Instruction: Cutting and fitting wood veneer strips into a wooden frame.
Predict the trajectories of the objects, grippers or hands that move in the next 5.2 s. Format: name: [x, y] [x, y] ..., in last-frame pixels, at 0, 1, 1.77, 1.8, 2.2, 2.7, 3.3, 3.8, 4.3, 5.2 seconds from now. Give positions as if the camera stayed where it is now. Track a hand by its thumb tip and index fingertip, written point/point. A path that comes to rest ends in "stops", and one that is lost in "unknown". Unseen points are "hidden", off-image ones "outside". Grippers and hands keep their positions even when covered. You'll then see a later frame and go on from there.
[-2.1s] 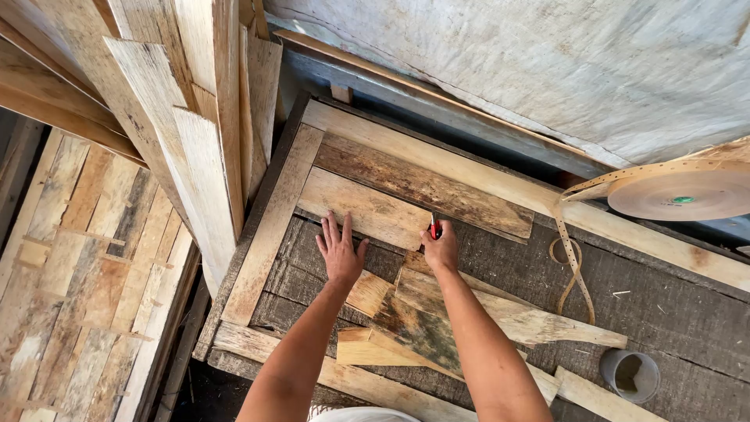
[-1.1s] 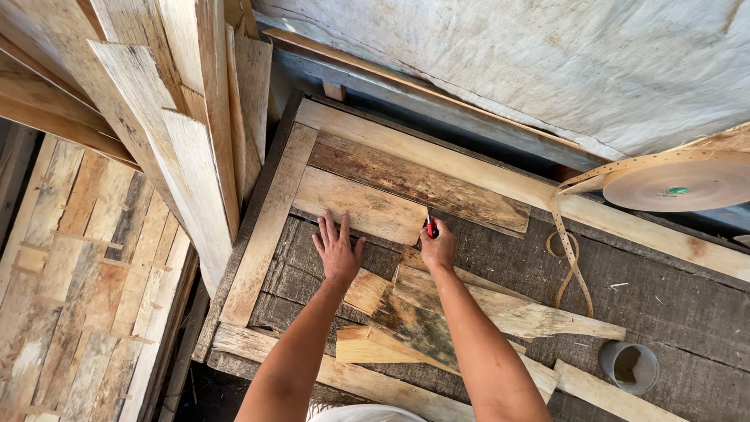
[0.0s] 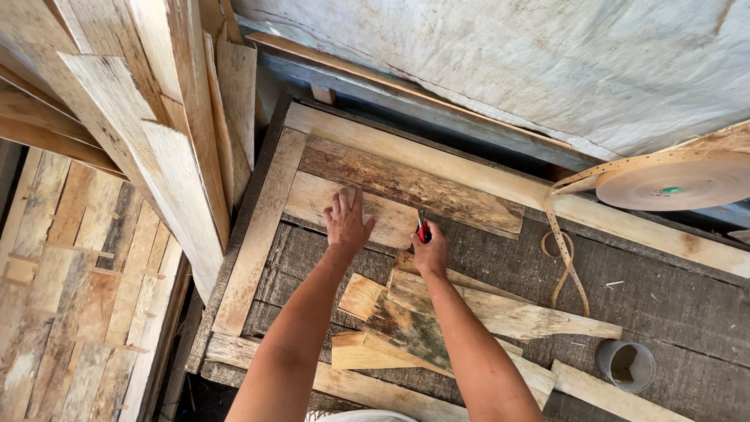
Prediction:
red utility knife: [423, 231] [427, 233] [474, 314] [474, 319] [463, 359] [468, 364] [462, 360] [462, 359] [461, 361] [492, 334]
green-stained veneer strip: [434, 340] [434, 340] [434, 340] [434, 340] [456, 340] [456, 339] [455, 345] [452, 347] [449, 346] [436, 309]
left hand: [375, 218]/[356, 185] [376, 221]/[358, 186] [390, 311]/[385, 295] [392, 313]/[385, 297] [389, 325]/[379, 306] [378, 324]/[374, 315] [380, 327]/[371, 322] [376, 318]/[366, 323] [376, 319]/[374, 317] [386, 326]/[394, 321]
right hand: [411, 234]/[421, 223] [420, 236]/[423, 227] [467, 315]/[474, 309] [467, 319]/[474, 313] [452, 364]/[463, 351] [444, 387]/[469, 347] [447, 390]/[465, 354] [451, 366]/[454, 359] [449, 368]/[452, 362] [476, 326]/[477, 330]

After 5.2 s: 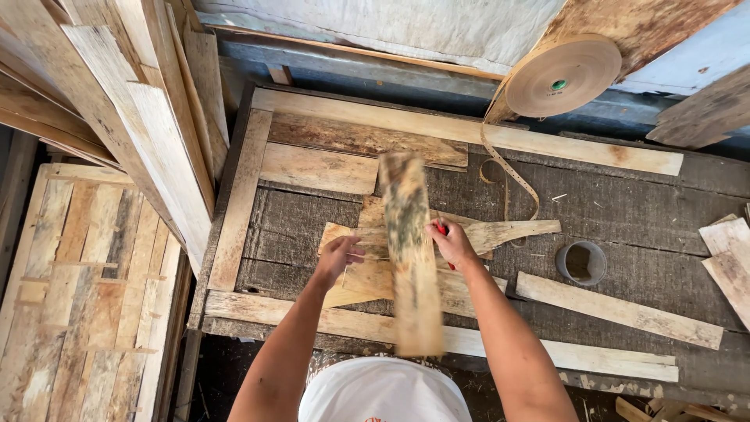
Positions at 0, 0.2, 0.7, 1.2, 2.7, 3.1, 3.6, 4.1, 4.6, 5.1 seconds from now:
red utility knife: [442, 231] [450, 237] [437, 257] [429, 236] [411, 222] [409, 219] [399, 215] [388, 212] [379, 210] [377, 210]
green-stained veneer strip: [411, 252] [411, 229] [400, 228] [375, 207] [366, 217] [363, 215] [358, 212] [346, 206] [338, 204] [337, 204]
tapered bottle-shaped veneer strip: [462, 238] [462, 238] [462, 238] [459, 236] [438, 260] stops
left hand: [349, 237]/[359, 240] [379, 241]/[376, 233] [380, 264]/[370, 209] [363, 244]/[343, 193] [348, 243]/[343, 192] [343, 241]/[343, 191] [337, 238]/[340, 193] [332, 227]/[325, 188] [327, 226]/[317, 188] [326, 225]/[315, 187]
right hand: [427, 226]/[429, 232] [436, 221]/[437, 220] [426, 237]/[426, 239] [421, 234]/[419, 216] [391, 238]/[398, 201] [389, 239]/[390, 199] [380, 234]/[381, 195] [367, 231]/[369, 189] [358, 229]/[361, 187] [357, 227]/[359, 187]

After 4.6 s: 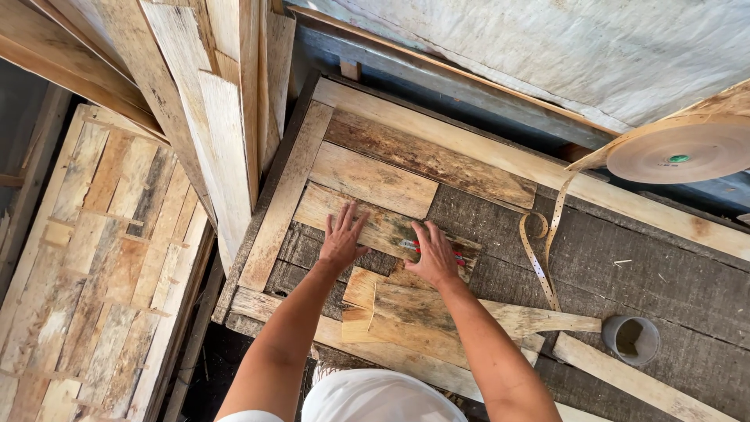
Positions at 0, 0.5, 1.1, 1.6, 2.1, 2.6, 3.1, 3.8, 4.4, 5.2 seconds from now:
red utility knife: [431, 252] [429, 251] [429, 250] [428, 251] [431, 253] [436, 253] [480, 298] [503, 341] [503, 313] [543, 276]
tapered bottle-shaped veneer strip: [480, 314] [480, 314] [480, 314] [480, 314] [480, 314] [480, 314] [481, 323] [485, 335] [510, 316] [549, 268]
tan wedge-shaped veneer strip: [402, 277] [402, 277] [402, 277] [402, 277] [402, 277] [402, 277] [402, 277] [402, 277] [402, 277] [456, 329]
left hand: [370, 253]/[368, 210] [369, 251]/[366, 209] [368, 249]/[364, 208] [367, 250]/[363, 209] [369, 249]/[364, 209] [369, 251]/[364, 211] [400, 288]/[391, 263] [403, 340]/[411, 297] [399, 307]/[407, 262] [445, 345]/[453, 302]
right hand: [404, 266]/[416, 221] [402, 263]/[415, 221] [402, 262]/[415, 222] [402, 262]/[416, 223] [405, 262]/[418, 224] [411, 261]/[426, 224] [468, 300]/[474, 288] [466, 359]/[480, 310] [461, 325]/[481, 279] [505, 279]/[534, 241]

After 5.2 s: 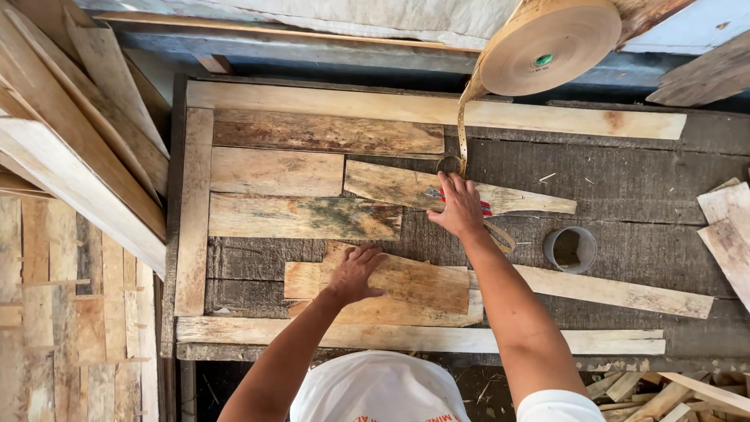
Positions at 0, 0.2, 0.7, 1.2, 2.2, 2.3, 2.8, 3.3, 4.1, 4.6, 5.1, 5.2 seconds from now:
red utility knife: [459, 203] [460, 205] [435, 249] [442, 253] [451, 195] [450, 195] [438, 243] [429, 294] [432, 272] [432, 251] [428, 233] [425, 233]
tapered bottle-shaped veneer strip: [452, 193] [451, 194] [468, 201] stops
tan wedge-shaped veneer strip: [395, 279] [395, 278] [397, 271] [388, 245] [403, 181] stops
orange veneer strip with a knot: [307, 280] [307, 280] [307, 280] [307, 280] [307, 280] [307, 280] [307, 280] [376, 269] [376, 269] [356, 254] [341, 243] [339, 242]
left hand: [385, 297]/[384, 254] [382, 304]/[388, 255] [378, 295]/[389, 256] [371, 273]/[379, 232] [372, 209]/[374, 176] [369, 208]/[369, 177] [354, 246]/[352, 244] [351, 306]/[352, 283] [342, 277]/[343, 261] [321, 250]/[324, 246] [322, 246]/[316, 226] [335, 264]/[328, 227]
right hand: [428, 217]/[442, 172] [427, 220]/[443, 174] [420, 260]/[423, 231] [411, 291]/[417, 226] [420, 219]/[435, 164] [419, 218]/[434, 164] [424, 246]/[427, 239] [404, 313]/[410, 287] [408, 280]/[416, 261] [414, 251]/[421, 244] [417, 233]/[422, 232] [414, 234]/[418, 232]

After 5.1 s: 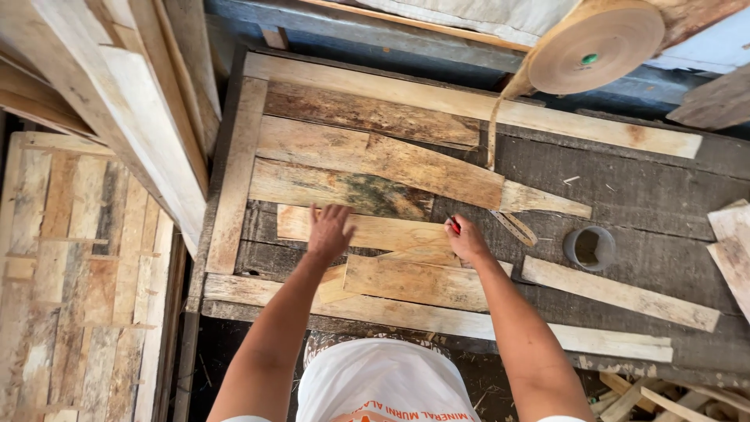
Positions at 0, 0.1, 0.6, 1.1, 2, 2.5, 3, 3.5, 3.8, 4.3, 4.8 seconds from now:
red utility knife: [455, 226] [452, 226] [435, 219] [426, 218] [425, 218] [423, 219] [425, 219] [432, 222] [442, 241] [449, 249] [468, 242]
orange veneer strip with a knot: [366, 231] [363, 230] [345, 224] [337, 230] stops
narrow yellowish veneer strip: [335, 285] [335, 285] [335, 285] [335, 285] [335, 285] [335, 285] [335, 285] [335, 285] [335, 285] [413, 256] [433, 254]
left hand: [355, 226]/[351, 206] [365, 245]/[362, 209] [353, 248]/[359, 205] [344, 249]/[349, 209] [343, 248]/[350, 210] [341, 247]/[348, 211] [342, 247]/[348, 212] [342, 248]/[348, 211] [340, 249]/[349, 214] stops
right hand: [445, 225]/[449, 225] [442, 226]/[444, 225] [424, 222]/[424, 221] [417, 224]/[416, 221] [418, 224]/[417, 222] [416, 223]/[417, 221] [417, 222]/[421, 221] [424, 220]/[427, 216] [432, 245]/[440, 233] [437, 261]/[450, 237] [459, 248]/[463, 244]

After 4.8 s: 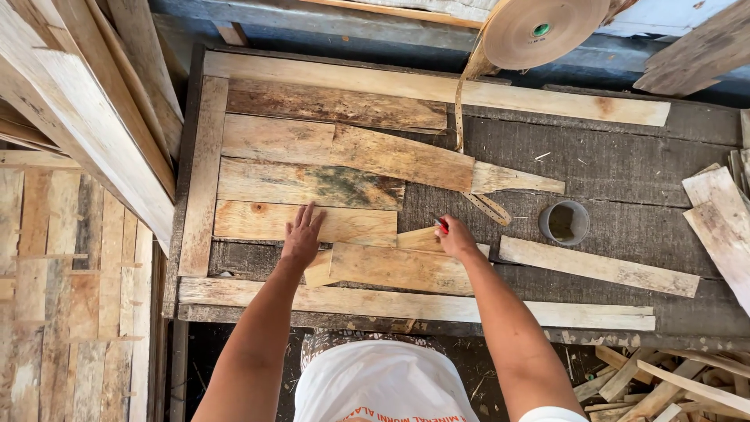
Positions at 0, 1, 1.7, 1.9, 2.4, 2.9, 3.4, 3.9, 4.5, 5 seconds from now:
red utility knife: [443, 225] [468, 228] [448, 247] [455, 248] [479, 245] [517, 243] [495, 246] [480, 242] [483, 220] [482, 230]
wide veneer strip with a whitish end: [409, 268] [409, 268] [437, 271] [445, 273] [465, 271] [496, 263] [497, 265] [494, 262] [468, 245] [438, 222]
narrow yellowish veneer strip: [410, 240] [427, 242] [429, 247] [435, 248] [464, 248] [503, 238] [525, 254] stops
left hand: [311, 241]/[324, 211] [354, 236]/[355, 210] [355, 239]/[363, 212] [351, 239]/[363, 212] [351, 240]/[364, 211] [358, 234]/[362, 207] [383, 228]/[374, 231] [417, 236]/[410, 232] [408, 217]/[408, 224] [367, 199]/[368, 195]
right hand: [435, 231]/[438, 227] [464, 228]/[461, 220] [426, 266]/[434, 236] [435, 267]/[443, 232] [457, 264]/[465, 248] [488, 252]/[494, 229] [469, 260]/[482, 240] [468, 250]/[475, 244] [473, 223]/[477, 211] [451, 254]/[460, 203]

